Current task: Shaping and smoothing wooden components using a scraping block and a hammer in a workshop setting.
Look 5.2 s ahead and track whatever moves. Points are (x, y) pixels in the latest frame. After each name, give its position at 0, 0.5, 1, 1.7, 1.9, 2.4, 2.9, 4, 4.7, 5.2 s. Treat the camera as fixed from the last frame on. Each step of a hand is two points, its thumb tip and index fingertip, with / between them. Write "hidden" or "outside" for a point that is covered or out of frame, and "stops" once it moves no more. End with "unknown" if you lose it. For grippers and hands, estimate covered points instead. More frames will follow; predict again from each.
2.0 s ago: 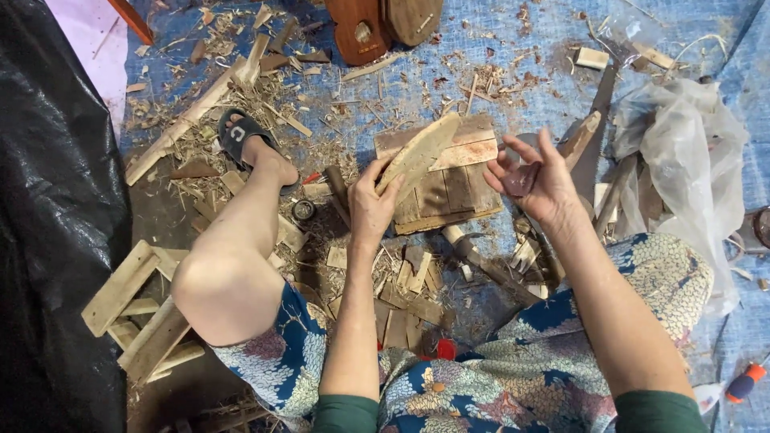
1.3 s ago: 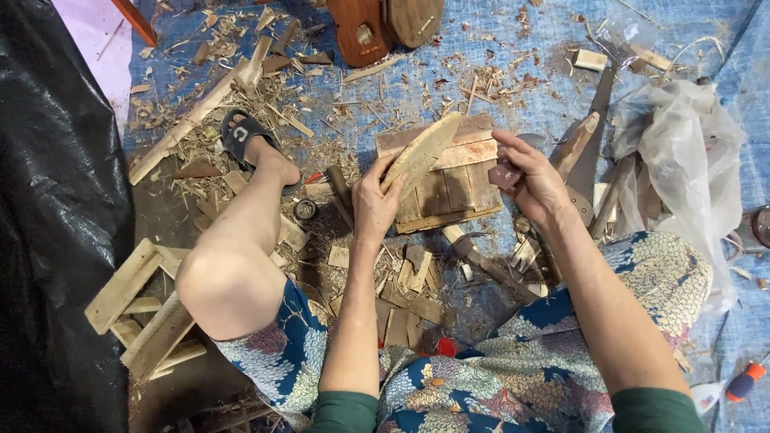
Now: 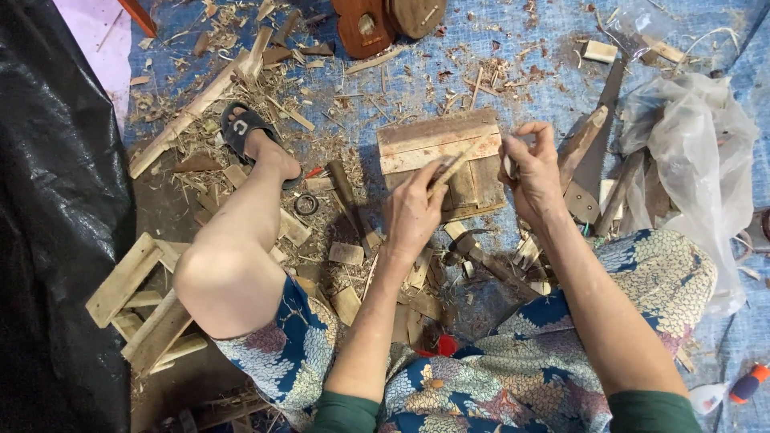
round pale wooden board: (445, 173) (457, 172) (458, 174) (459, 177) (462, 177) (461, 173) (461, 172) (420, 165) (417, 163) (413, 174)
small piece of sandpaper: (508, 164) (484, 161) (479, 159) (474, 168) (486, 161) (486, 151) (486, 151) (522, 152) (503, 152) (505, 153)
left hand: (441, 185)/(440, 160) (449, 190)/(449, 157) (452, 193)/(455, 161) (446, 196)/(454, 162) (452, 199)/(459, 164) (449, 195)/(461, 159) (447, 197)/(460, 162) (403, 179)/(398, 141) (413, 187)/(403, 143) (411, 190)/(406, 143)
right hand: (508, 134)/(522, 128) (477, 141)/(483, 139) (477, 140)/(475, 144) (473, 152)/(470, 153) (480, 136)/(477, 140) (499, 135)/(493, 120) (499, 134)/(495, 118) (522, 139)/(527, 130) (513, 132)/(513, 143) (510, 139)/(514, 144)

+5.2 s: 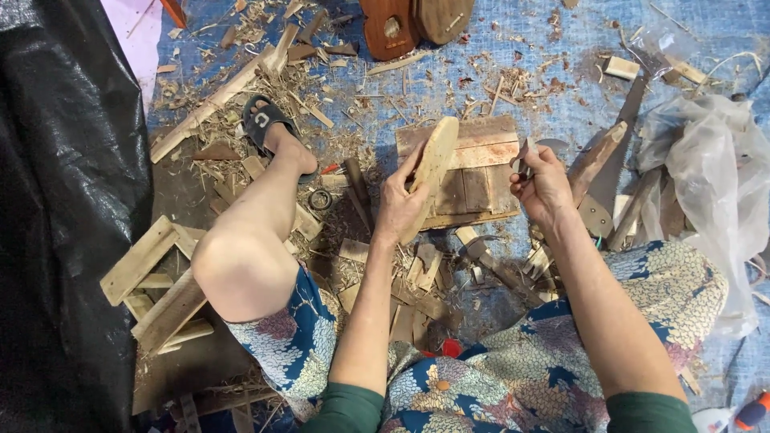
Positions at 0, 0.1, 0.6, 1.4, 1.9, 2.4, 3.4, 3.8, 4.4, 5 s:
round pale wooden board: (431, 173) (431, 173) (453, 162) (459, 168) (456, 175) (461, 161) (463, 176) stops
small piece of sandpaper: (522, 159) (520, 159) (454, 172) (473, 161) (466, 158) (455, 168) (482, 138) (493, 135) (488, 142) (483, 142)
left hand: (428, 189)/(425, 142) (430, 189)/(428, 141) (451, 189)/(454, 145) (453, 199)/(465, 149) (456, 196)/(469, 150) (454, 194)/(462, 153) (459, 201)/(471, 154) (458, 202)/(477, 161) (456, 201)/(474, 157) (454, 198)/(472, 154)
right hand: (528, 145)/(532, 151) (527, 146)/(531, 152) (450, 156)/(464, 161) (478, 135)/(484, 147) (473, 139)/(483, 152) (464, 150)/(473, 161) (488, 126)/(496, 133) (496, 130)/(503, 137) (493, 131)/(500, 134) (488, 134)/(494, 140)

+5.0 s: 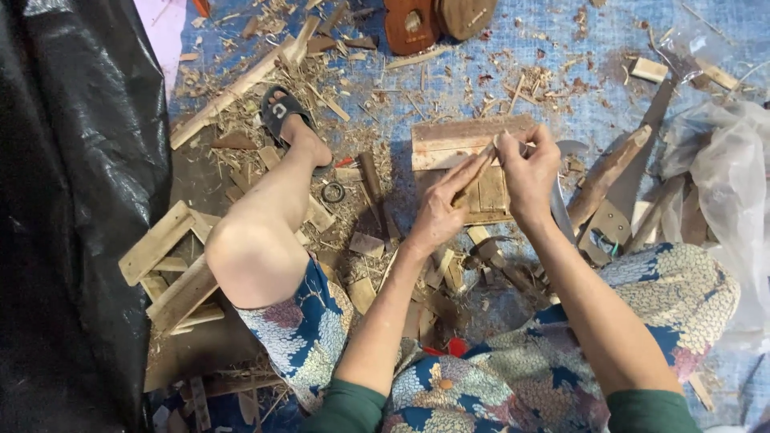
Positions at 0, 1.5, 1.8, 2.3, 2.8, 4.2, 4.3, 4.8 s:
round pale wooden board: (475, 178) (475, 189) (472, 192) (477, 190) (488, 188) stops
small piece of sandpaper: (498, 143) (558, 149) (552, 151) (534, 145) (527, 146) (522, 153) (501, 173) (518, 155)
left hand: (466, 199)/(486, 155) (442, 192)/(437, 168) (446, 199)/(439, 178) (460, 196)/(462, 177) (477, 206)/(487, 177) (474, 207)/(493, 181) (470, 206)/(488, 179) (477, 208)/(494, 180)
right hand: (504, 135)/(510, 142) (564, 129)/(569, 145) (558, 129)/(565, 141) (533, 129)/(546, 138) (532, 131)/(537, 142) (524, 147)/(530, 152) (508, 160)/(517, 167) (519, 143)/(528, 149)

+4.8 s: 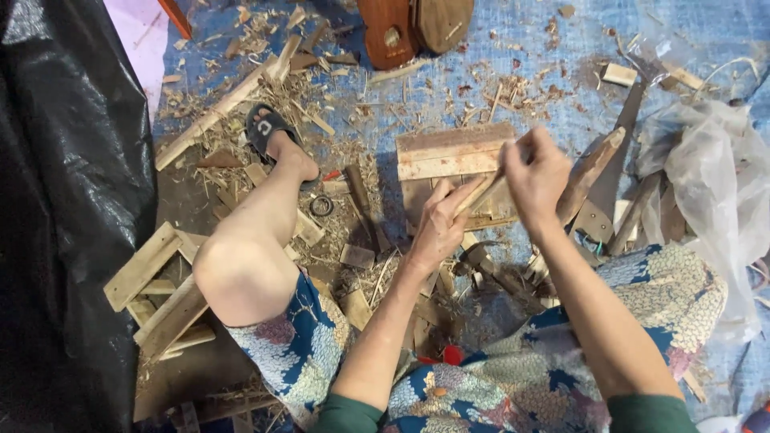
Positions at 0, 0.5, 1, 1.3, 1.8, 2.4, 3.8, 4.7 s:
round pale wooden board: (476, 192) (475, 192) (461, 195) (468, 182) (473, 185) (476, 190) (476, 182) (479, 181)
small piece of sandpaper: (504, 156) (521, 144) (538, 162) (558, 151) (546, 152) (548, 139) (515, 151) (588, 137)
left hand: (468, 211)/(482, 182) (463, 206)/(477, 176) (442, 198)/(435, 164) (424, 190)/(409, 165) (431, 188)/(421, 169) (444, 209)/(439, 201) (437, 194)/(431, 179) (427, 199)/(425, 176)
right hand: (505, 145)/(513, 150) (520, 136)/(520, 143) (540, 141)/(546, 154) (563, 135)/(562, 148) (553, 131)/(553, 142) (549, 124)/(552, 134) (525, 144)/(505, 140) (596, 133)/(629, 92)

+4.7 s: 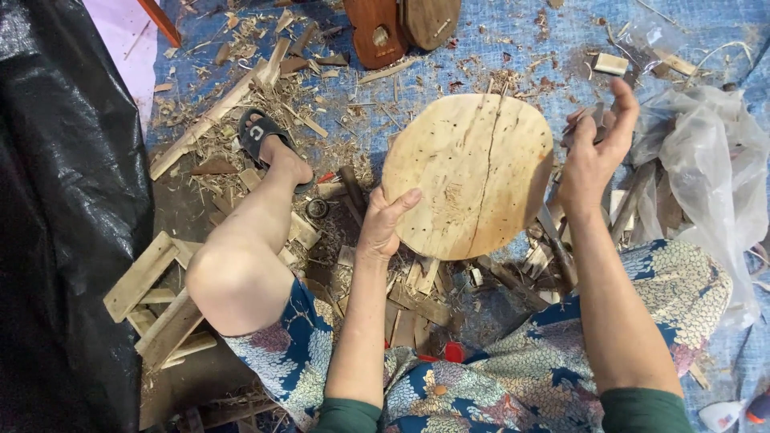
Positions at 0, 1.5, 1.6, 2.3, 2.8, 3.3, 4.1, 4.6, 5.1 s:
round pale wooden board: (468, 177) (432, 138) (434, 139) (430, 144) (435, 152) (436, 150) (443, 160) stops
small piece of sandpaper: (574, 127) (524, 149) (525, 146) (506, 153) (513, 147) (527, 154) (512, 158) (506, 160) (492, 173)
left hand: (416, 197)/(414, 174) (386, 171)/(372, 158) (396, 167)/(383, 150) (425, 186)/(426, 179) (431, 189)/(436, 182) (430, 190)/(436, 181) (442, 193)/(446, 185) (442, 196)/(445, 191) (435, 195)/(441, 190)
right hand: (582, 124)/(612, 81) (532, 129)/(528, 130) (533, 125)/(531, 126) (513, 137)/(525, 139) (518, 131)/(527, 136) (538, 127)/(542, 139) (526, 135)/(528, 147) (521, 137)/(523, 146) (511, 147)/(514, 160)

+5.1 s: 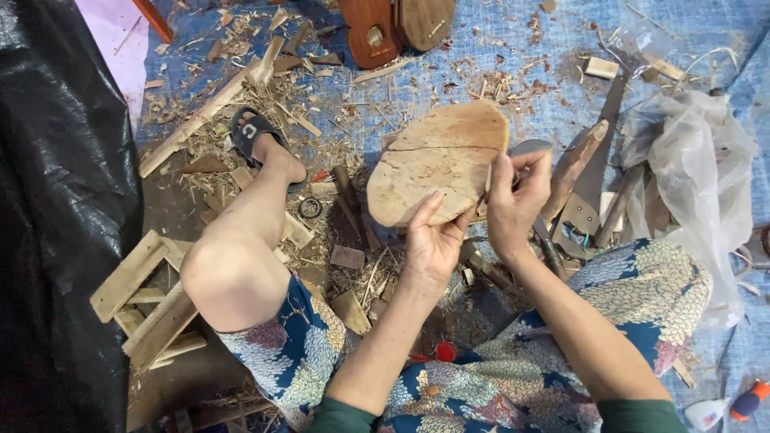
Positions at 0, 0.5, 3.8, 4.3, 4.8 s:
round pale wooden board: (438, 164) (446, 162) (434, 183) (439, 173) (436, 180)
small piece of sandpaper: (491, 176) (501, 175) hidden hidden (478, 146)

